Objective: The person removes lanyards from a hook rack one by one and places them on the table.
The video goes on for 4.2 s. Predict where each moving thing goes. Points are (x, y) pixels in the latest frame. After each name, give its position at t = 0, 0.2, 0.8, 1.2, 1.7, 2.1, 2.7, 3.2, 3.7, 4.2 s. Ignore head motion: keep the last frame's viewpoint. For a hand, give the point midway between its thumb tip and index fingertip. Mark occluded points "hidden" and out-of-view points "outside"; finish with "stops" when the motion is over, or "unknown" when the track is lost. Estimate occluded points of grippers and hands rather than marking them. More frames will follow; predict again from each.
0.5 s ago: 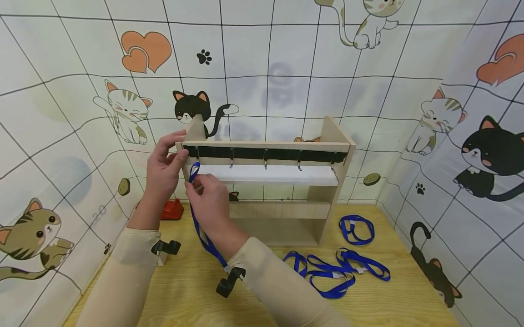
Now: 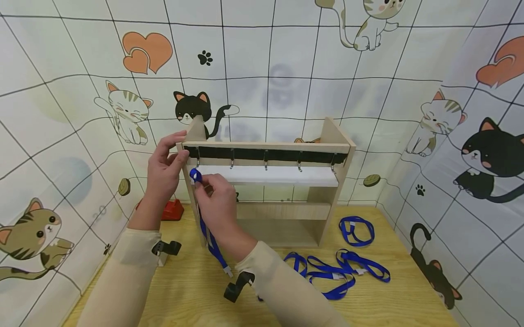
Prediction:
blue lanyard: (204, 227) (205, 225) (221, 217) (241, 211) (243, 217) (235, 229) (247, 249) (254, 267) (241, 283) (236, 284)
right hand: (198, 183) (200, 182) (222, 178) (243, 171) (242, 179) (236, 188) (249, 208) (242, 231) (231, 254) (227, 267)

